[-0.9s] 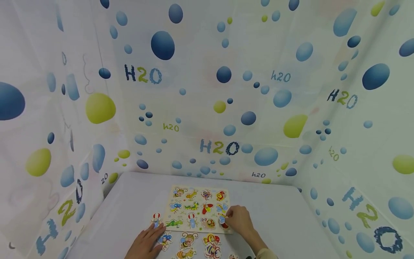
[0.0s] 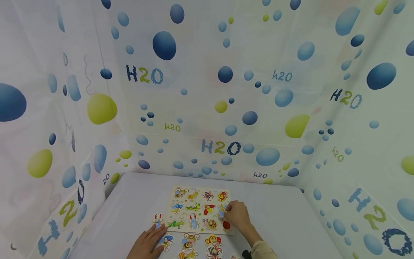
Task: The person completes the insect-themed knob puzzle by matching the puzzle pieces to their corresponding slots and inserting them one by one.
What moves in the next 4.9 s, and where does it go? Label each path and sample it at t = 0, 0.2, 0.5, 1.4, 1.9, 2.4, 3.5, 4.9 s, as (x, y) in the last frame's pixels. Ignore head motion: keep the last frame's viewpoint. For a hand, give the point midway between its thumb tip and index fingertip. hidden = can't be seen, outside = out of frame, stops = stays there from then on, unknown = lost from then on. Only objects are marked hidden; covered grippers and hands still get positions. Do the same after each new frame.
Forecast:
right hand: (222, 214) (222, 213) (221, 212) (220, 209) (219, 209) (220, 210) (222, 216) (226, 245)

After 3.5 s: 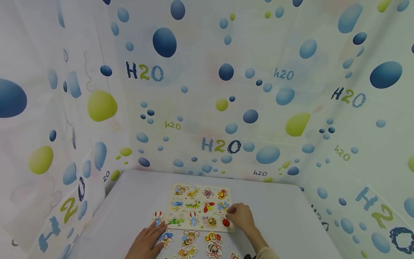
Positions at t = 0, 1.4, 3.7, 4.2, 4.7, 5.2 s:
red ladybug puzzle piece: (234, 256) (234, 256) (233, 255) (231, 245) (230, 238) (228, 231)
right hand: (222, 214) (226, 243) (229, 257) (227, 244) (226, 237) (225, 232)

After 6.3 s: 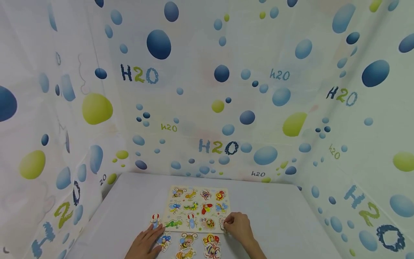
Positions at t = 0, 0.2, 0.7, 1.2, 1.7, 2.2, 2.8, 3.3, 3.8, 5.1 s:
right hand: (220, 224) (219, 222) (219, 221) (218, 221) (217, 221) (218, 221) (218, 221) (218, 221) (211, 236) (207, 253)

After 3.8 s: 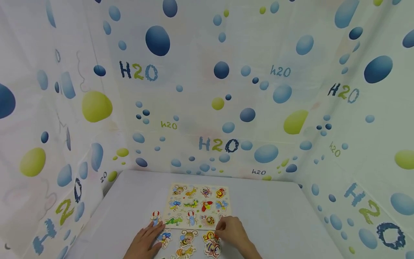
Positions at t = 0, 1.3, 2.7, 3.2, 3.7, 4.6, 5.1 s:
striped spider puzzle piece: (212, 248) (211, 248) (215, 225) (216, 216) (217, 212) (216, 205) (215, 201)
right hand: (211, 233) (207, 249) (212, 225) (212, 218) (212, 213) (212, 205) (210, 202)

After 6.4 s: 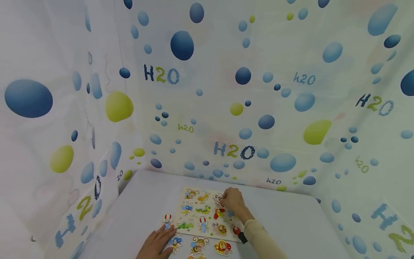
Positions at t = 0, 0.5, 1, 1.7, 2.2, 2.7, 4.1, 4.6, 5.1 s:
right hand: (218, 201) (216, 201) (214, 201) (215, 200) (216, 201) (213, 199) (217, 237) (220, 249) (218, 248)

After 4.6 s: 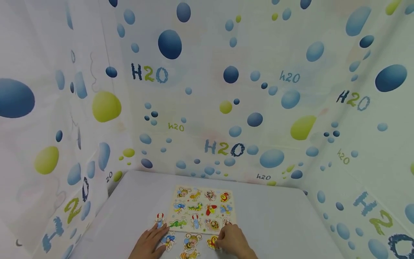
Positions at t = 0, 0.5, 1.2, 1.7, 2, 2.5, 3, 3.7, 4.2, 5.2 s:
red and yellow bee puzzle piece: (213, 242) (212, 242) (212, 242) (219, 235) (221, 232) (222, 226) (221, 219) (222, 210) (223, 206) (225, 197)
right hand: (212, 244) (211, 243) (211, 241) (217, 233) (218, 230) (219, 223) (217, 216) (218, 208) (219, 203) (221, 195)

